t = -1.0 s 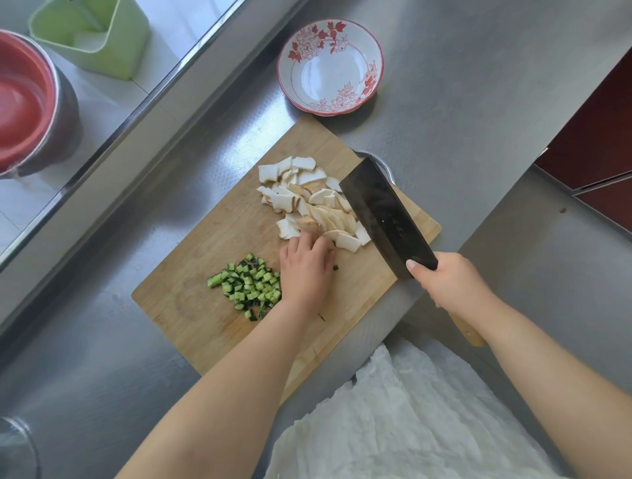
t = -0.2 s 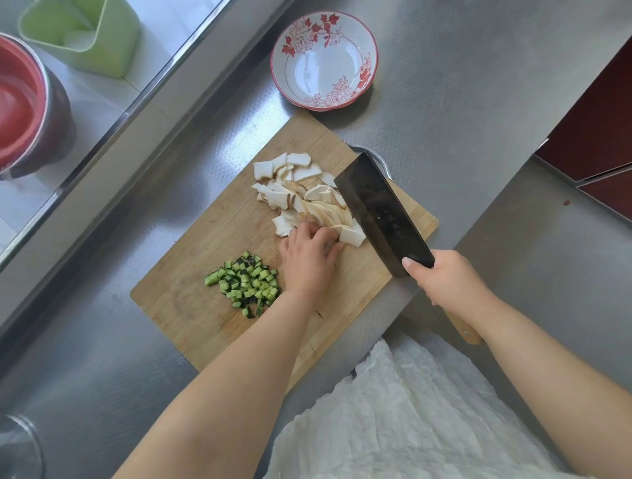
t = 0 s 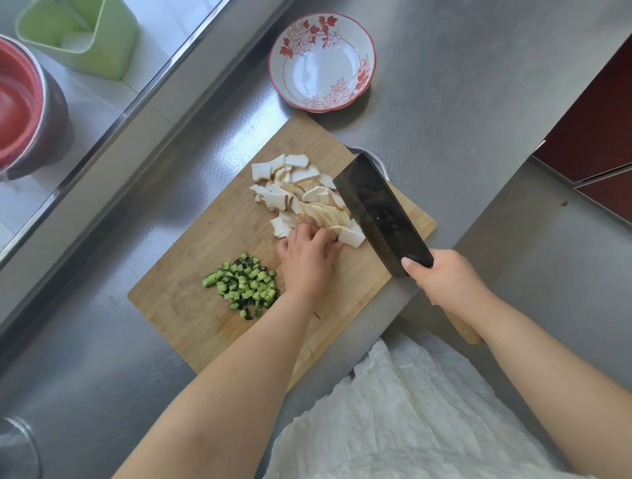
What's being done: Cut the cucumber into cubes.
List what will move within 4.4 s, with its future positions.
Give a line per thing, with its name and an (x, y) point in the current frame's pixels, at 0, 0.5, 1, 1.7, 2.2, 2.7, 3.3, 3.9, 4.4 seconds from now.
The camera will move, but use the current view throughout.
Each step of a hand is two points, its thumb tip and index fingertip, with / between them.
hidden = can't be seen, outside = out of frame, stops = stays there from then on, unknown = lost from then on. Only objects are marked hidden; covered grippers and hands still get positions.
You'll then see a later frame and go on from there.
cleaver with wooden handle: (391, 223) (393, 219) (381, 227) (277, 284) (231, 309) (231, 295) (229, 314) (276, 301) (208, 305)
pile of diced cucumber: (244, 284) (244, 284) (244, 284) (246, 292) (210, 303) (214, 312) (219, 319) (188, 305) (189, 302)
left hand: (336, 243)/(330, 240) (315, 253)/(313, 252) (329, 263)/(323, 266) (219, 276)/(210, 257) (192, 292)/(192, 269) (177, 287)/(170, 263) (180, 285)/(196, 274) (244, 319)/(242, 306) (218, 339)/(207, 307)
right hand: (405, 256)/(418, 275) (407, 253)/(422, 271) (395, 260)/(407, 280) (303, 311)/(309, 298) (234, 352)/(260, 315) (247, 338)/(259, 302) (243, 357)/(251, 327) (290, 334)/(293, 356) (225, 324)/(228, 345)

